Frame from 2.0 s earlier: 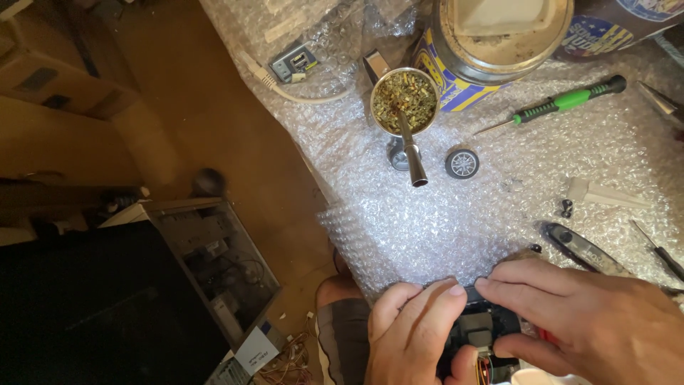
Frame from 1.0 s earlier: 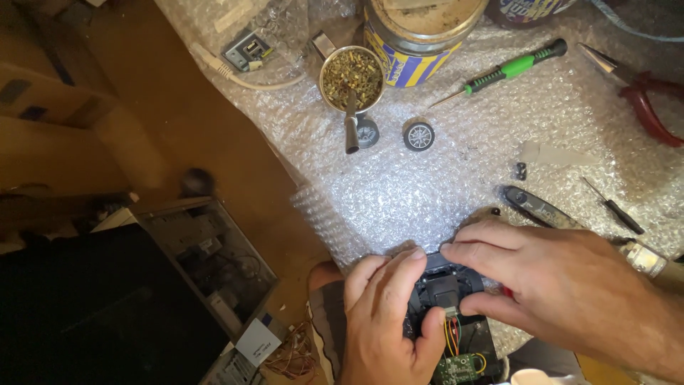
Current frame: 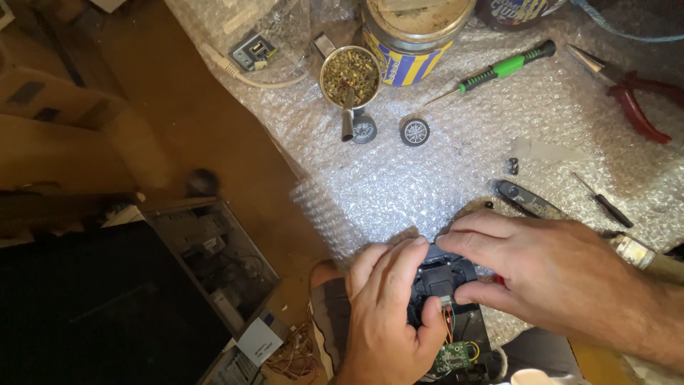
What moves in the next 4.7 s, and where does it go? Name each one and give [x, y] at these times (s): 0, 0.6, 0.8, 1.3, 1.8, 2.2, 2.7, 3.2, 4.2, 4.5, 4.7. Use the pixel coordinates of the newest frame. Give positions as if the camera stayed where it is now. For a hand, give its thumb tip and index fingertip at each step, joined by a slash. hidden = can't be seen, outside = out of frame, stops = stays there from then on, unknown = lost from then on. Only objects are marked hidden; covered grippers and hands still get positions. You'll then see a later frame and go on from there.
curved black plastic car piece: hidden hidden hidden [570, 174] [601, 171] stops
left hand: [433, 294]/[423, 243] [431, 299]/[423, 245] [431, 301]/[426, 247] [439, 296]/[428, 245] [443, 296]/[433, 249] [434, 300]/[433, 251] [433, 298]/[427, 246] [433, 300]/[424, 248] [454, 337]/[434, 285] [566, 346]/[552, 329] [577, 340]/[559, 318]
right hand: [457, 304]/[438, 248] [498, 280]/[486, 203] [590, 207]/[575, 154] [576, 195]/[577, 155] [590, 307]/[600, 275] [588, 303]/[602, 271] [590, 312]/[596, 257] [589, 306]/[594, 265] [601, 304]/[600, 276] [621, 299]/[596, 277] [632, 304]/[596, 284]

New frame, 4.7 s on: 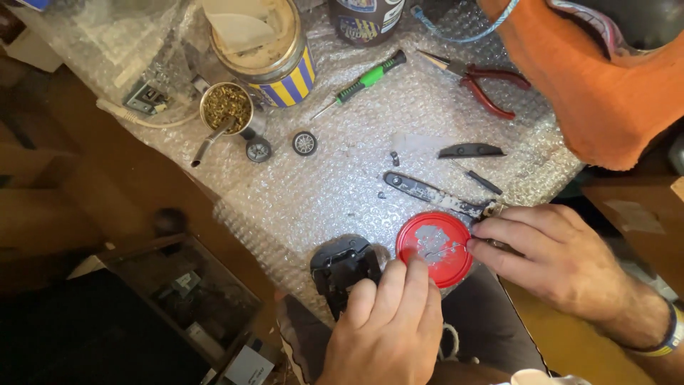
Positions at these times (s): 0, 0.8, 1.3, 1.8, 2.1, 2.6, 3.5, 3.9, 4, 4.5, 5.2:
black toy car chassis with circuit board: [346, 283] [346, 283] [346, 283] [346, 283] [346, 283] [346, 283] [346, 283] [335, 294] [337, 294] [341, 294] [347, 291]
left hand: [432, 296]/[428, 281] [431, 286]/[428, 286] [431, 291]/[424, 280] [429, 290]/[423, 276] [427, 290]/[422, 276] [429, 290]/[425, 277] [310, 301]/[295, 257] [320, 287]/[306, 239] [323, 288]/[307, 237] stops
right hand: [499, 258]/[474, 247] [476, 263]/[471, 252] [468, 244]/[467, 237] [472, 241]/[465, 233] [489, 245]/[480, 238] [495, 242]/[484, 243] [442, 274]/[432, 223] [358, 291]/[340, 230] stops

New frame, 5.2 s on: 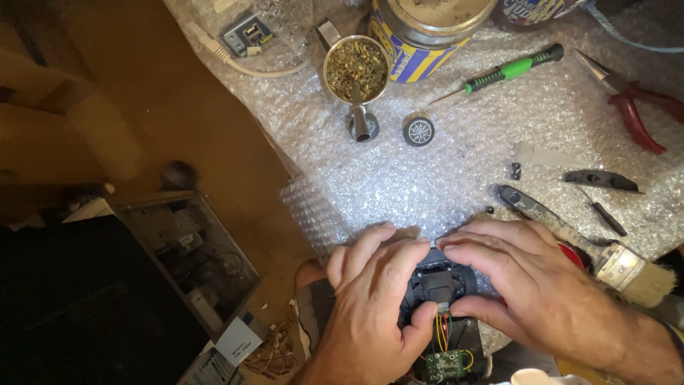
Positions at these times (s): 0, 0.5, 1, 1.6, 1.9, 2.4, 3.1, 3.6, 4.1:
left hand: [430, 305]/[425, 246] [432, 302]/[428, 253] [433, 302]/[430, 254] [432, 304]/[430, 255] [432, 307]/[429, 255] [433, 310]/[428, 253] outside/[364, 362] outside/[372, 363] [402, 383]/[393, 360]
right hand: [454, 313]/[451, 249] [454, 314]/[449, 254] [453, 312]/[451, 258] [454, 312]/[451, 259] [454, 313]/[452, 256] [457, 320]/[456, 253] outside/[579, 325] outside outside

